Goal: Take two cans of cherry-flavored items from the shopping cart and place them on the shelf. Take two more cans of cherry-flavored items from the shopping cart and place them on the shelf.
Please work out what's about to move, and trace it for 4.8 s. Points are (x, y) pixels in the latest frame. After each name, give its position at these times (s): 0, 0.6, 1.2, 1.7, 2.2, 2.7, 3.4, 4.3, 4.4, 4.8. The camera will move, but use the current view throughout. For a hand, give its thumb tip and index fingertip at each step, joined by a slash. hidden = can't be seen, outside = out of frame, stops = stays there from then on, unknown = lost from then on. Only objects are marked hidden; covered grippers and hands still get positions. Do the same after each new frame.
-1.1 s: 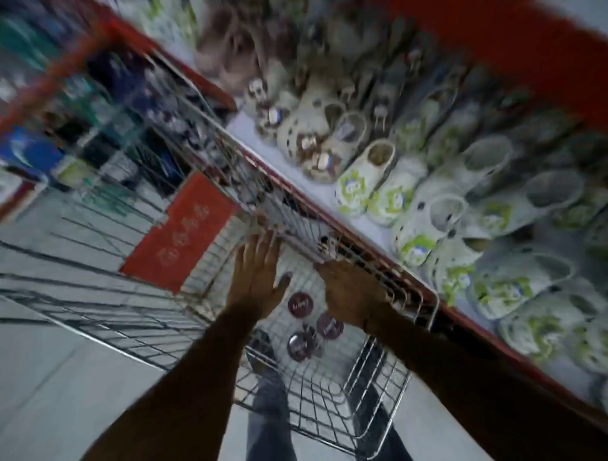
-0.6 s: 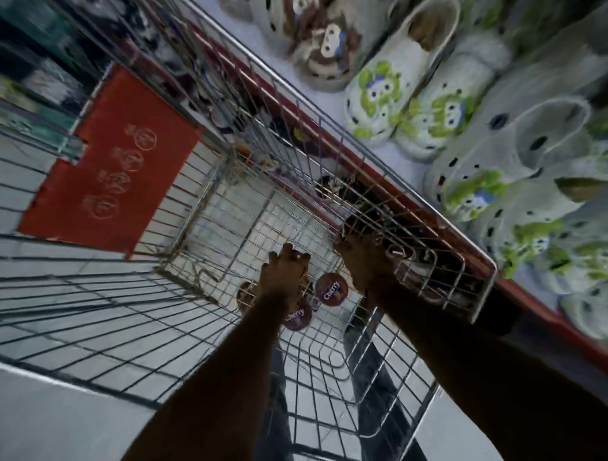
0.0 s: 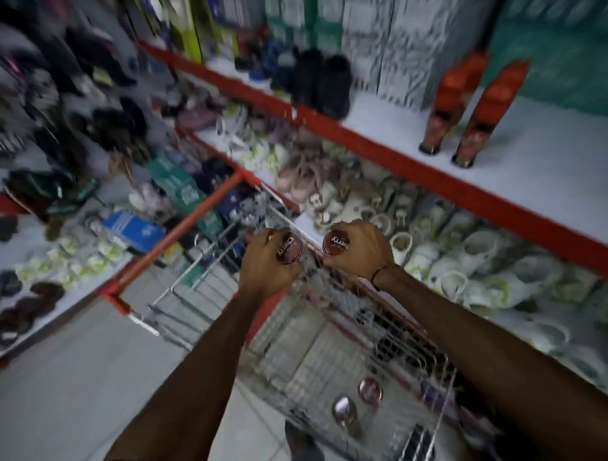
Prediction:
round dark red Cherry tin: (289, 248) (553, 174) (568, 159) (558, 157) (558, 157) (558, 157) (558, 157) (558, 157) (558, 157) (565, 156)
round dark red Cherry tin: (335, 243) (596, 194) (595, 171) (605, 173) stops
round dark red Cherry tin: (344, 410) (344, 410) (344, 410) (344, 410) (344, 410) (341, 402) (362, 208) (561, 174) (555, 176) (556, 179)
round dark red Cherry tin: (371, 391) (371, 391) (371, 391) (371, 391) (371, 391) (365, 386) (415, 207) outside stops
left hand: (300, 263)/(289, 231) (553, 199)/(541, 170) (569, 169)/(559, 155) (483, 185)/(488, 173) (354, 382)/(347, 365) (351, 411)/(340, 378) (380, 225)/(361, 198) (555, 189)/(550, 174) (549, 192)/(547, 174) (551, 164)/(577, 148)
right hand: (327, 260)/(335, 230) (580, 202)/outside (586, 177)/(607, 169) (541, 194)/(540, 183) (373, 373)/(369, 354) (363, 394)/(365, 372) (405, 222)/(423, 196) (586, 198)/(583, 193) (586, 197)/(585, 192) outside

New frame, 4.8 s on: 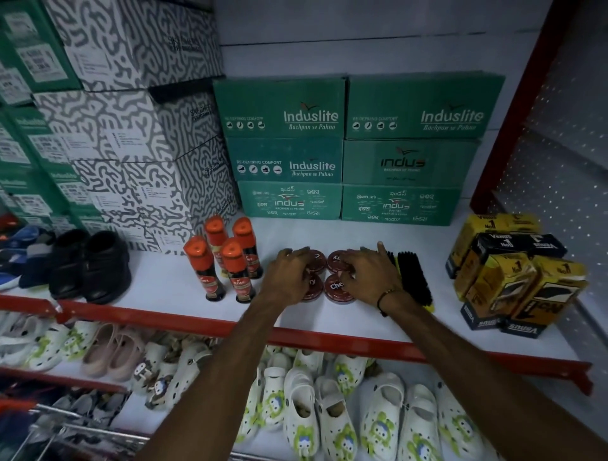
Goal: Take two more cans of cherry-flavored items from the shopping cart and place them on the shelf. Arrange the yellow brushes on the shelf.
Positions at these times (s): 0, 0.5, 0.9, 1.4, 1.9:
left hand: (303, 275)/(315, 255) (300, 278)/(313, 259) (300, 278)/(311, 260) (321, 275)/(325, 253) (388, 313)/(385, 272)
right hand: (342, 274)/(337, 260) (339, 280)/(333, 265) (339, 279)/(332, 265) (366, 257)/(360, 241) (418, 311)/(411, 279)

